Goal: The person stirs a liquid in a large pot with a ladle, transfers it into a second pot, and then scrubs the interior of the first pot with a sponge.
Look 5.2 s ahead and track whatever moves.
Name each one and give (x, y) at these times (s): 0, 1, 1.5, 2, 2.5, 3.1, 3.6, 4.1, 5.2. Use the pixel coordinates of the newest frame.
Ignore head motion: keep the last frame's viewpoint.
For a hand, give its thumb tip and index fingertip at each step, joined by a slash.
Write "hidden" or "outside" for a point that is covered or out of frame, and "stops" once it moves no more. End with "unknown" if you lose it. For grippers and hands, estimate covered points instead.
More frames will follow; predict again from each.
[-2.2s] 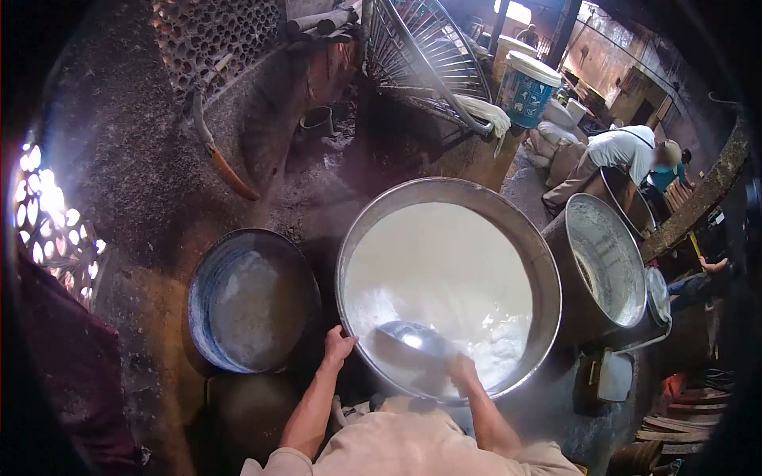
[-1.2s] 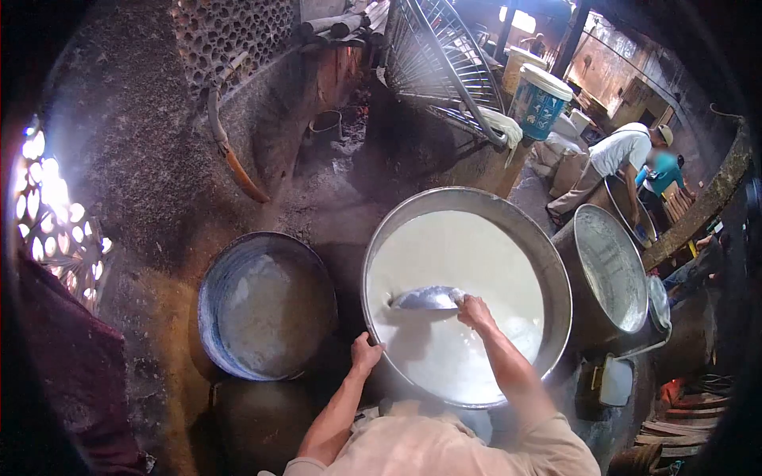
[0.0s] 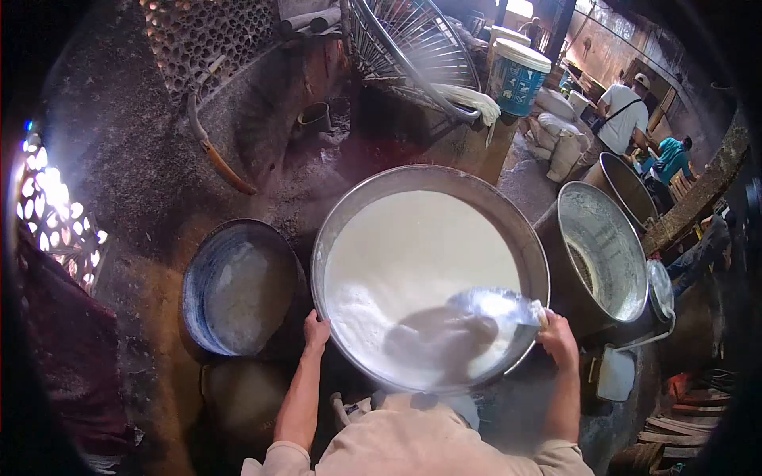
wide metal ladle with short handle: (493, 307) (395, 324) (364, 309) (366, 268) (411, 324) (483, 340) (479, 282) (419, 317) (315, 291)
left hand: (328, 317)/(324, 308) (329, 319)/(328, 312) (330, 321)/(326, 315) (331, 320)/(327, 313) (331, 318)/(327, 312) (325, 318)/(325, 311) (327, 317)/(324, 309) (330, 319)/(326, 311) (306, 336)/(304, 323)
right hand: (540, 331)/(537, 318) (427, 351)/(431, 345) (410, 347)/(413, 336) (403, 281)/(406, 276) (442, 329)/(444, 329) (525, 358)/(524, 347) (507, 308)/(509, 301) (452, 341)/(454, 337) (367, 349)/(369, 341)

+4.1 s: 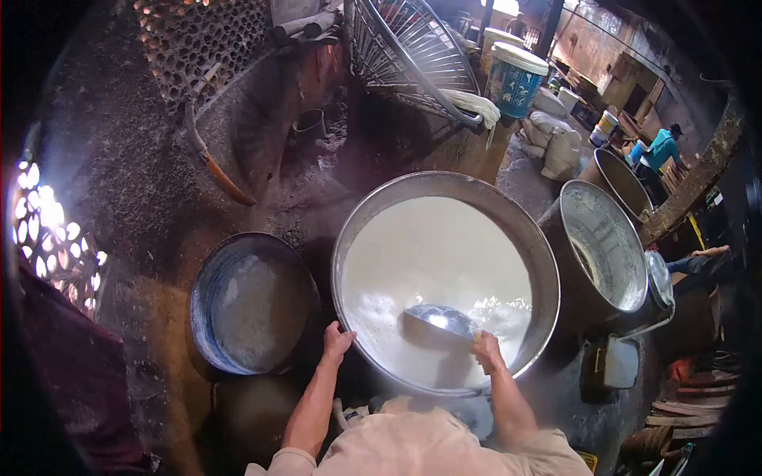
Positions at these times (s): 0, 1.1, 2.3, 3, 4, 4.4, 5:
wide metal ladle with short handle: (441, 321) (345, 306) (266, 333) (243, 307) (456, 300) (450, 304) (412, 288)
left hand: (355, 331)/(349, 323) (333, 350)/(328, 337) (233, 424)/(236, 428) (259, 425)/(260, 426) (277, 384)/(276, 380) (271, 383)/(271, 380) (278, 362)/(278, 357)
right hand: (474, 343)/(475, 339) (404, 359)/(405, 351) (290, 350)/(292, 351) (275, 338)/(280, 338) (461, 349)/(464, 351) (439, 350)/(441, 350) (377, 307)/(380, 314)

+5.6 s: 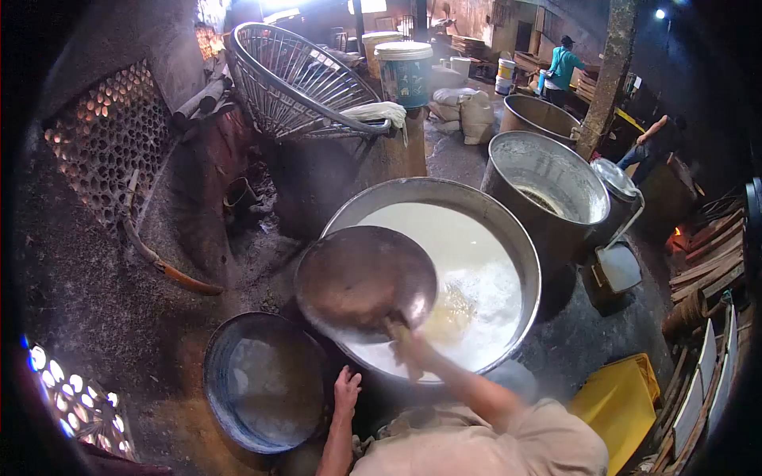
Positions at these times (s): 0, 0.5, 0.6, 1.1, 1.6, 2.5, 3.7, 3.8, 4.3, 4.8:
wide metal ladle with short handle: (366, 283) (475, 231) (477, 231) (461, 277) (431, 324) (353, 279) (490, 309) (499, 300) (475, 251) (447, 303)
left hand: (357, 372)/(351, 365) (370, 362)/(362, 355) stops
right hand: (389, 345)/(394, 341) (516, 238)/(516, 230) (513, 237)/(515, 229) (501, 276)/(500, 273) (473, 326)/(475, 324) (400, 275)/(391, 264) (530, 294)/(526, 289) (541, 281)/(537, 276) (510, 253)/(512, 246) (485, 304)/(487, 299)

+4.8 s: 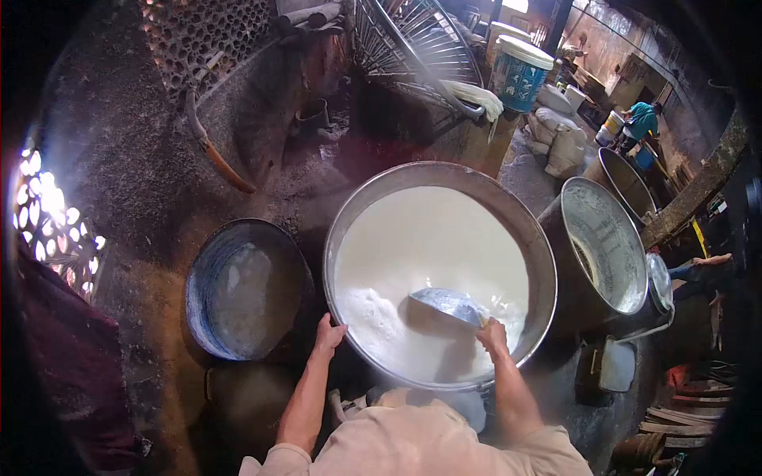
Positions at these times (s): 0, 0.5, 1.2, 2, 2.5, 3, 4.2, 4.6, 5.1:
wide metal ladle with short handle: (448, 307) (396, 326) (370, 247) (444, 326) (499, 329) (499, 277) (382, 322) (375, 250) (388, 286)
right hand: (482, 328)/(486, 325) (436, 354)/(442, 350) (413, 256)/(413, 247) (471, 330)/(479, 328) (546, 335)/(547, 328) (530, 298)/(535, 294) (423, 354)/(429, 349) (428, 278)/(432, 268) (427, 294)/(429, 288)

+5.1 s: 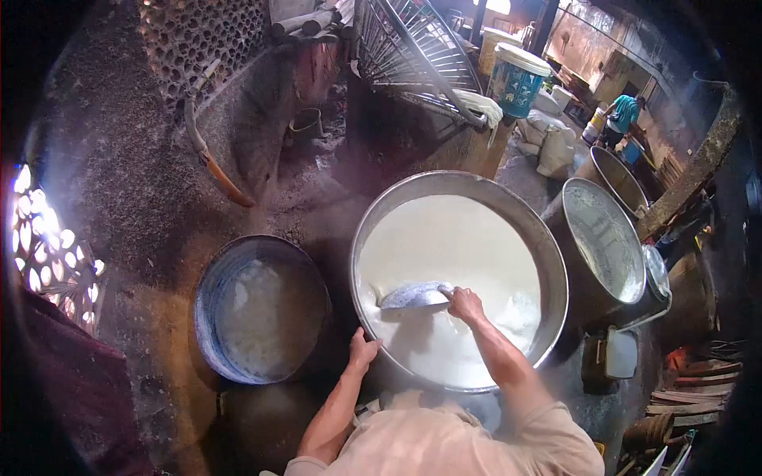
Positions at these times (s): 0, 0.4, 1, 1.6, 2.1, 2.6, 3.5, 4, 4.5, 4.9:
wide metal ladle with short handle: (414, 296) (453, 329) (516, 334) (505, 282) (465, 313) (422, 329) (407, 285) (452, 330) (509, 338) (531, 277)
right hand: (453, 301)/(454, 295) (485, 331)/(490, 329) (560, 337)/(559, 332) (536, 300)/(539, 294) (503, 332)/(504, 329) (463, 354)/(467, 349) (448, 293)/(442, 279) (486, 334)/(487, 328) (551, 342)/(552, 335) (564, 303)/(567, 295)

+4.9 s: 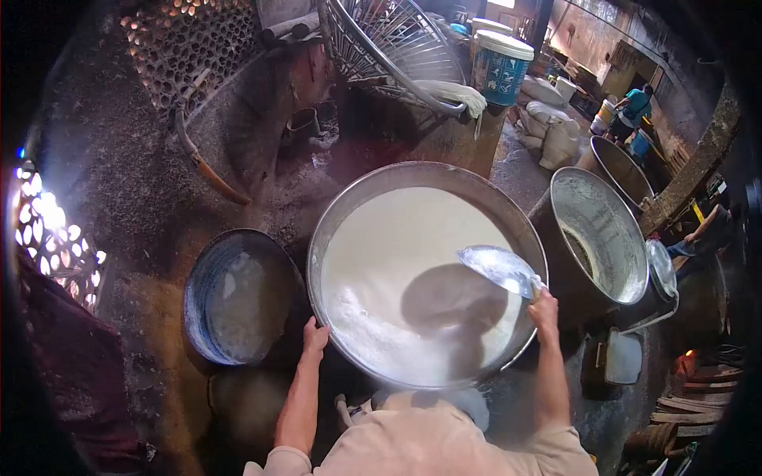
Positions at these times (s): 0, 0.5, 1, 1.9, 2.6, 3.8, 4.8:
wide metal ladle with short handle: (498, 270) (444, 300) (396, 326) (244, 230) (244, 259) (243, 290) (421, 282)
left hand: (327, 324)/(323, 312) (330, 325)/(323, 312) (333, 326)/(329, 315) (259, 358)/(252, 351) (230, 363)/(226, 367) (229, 368)/(222, 370) (320, 313)/(312, 308)
right hand: (535, 300)/(540, 291) (482, 320)/(486, 315) (429, 352)/(437, 347) (279, 292)/(287, 284) (264, 261)/(276, 267) (272, 322)/(277, 320) (440, 328)/(441, 324)

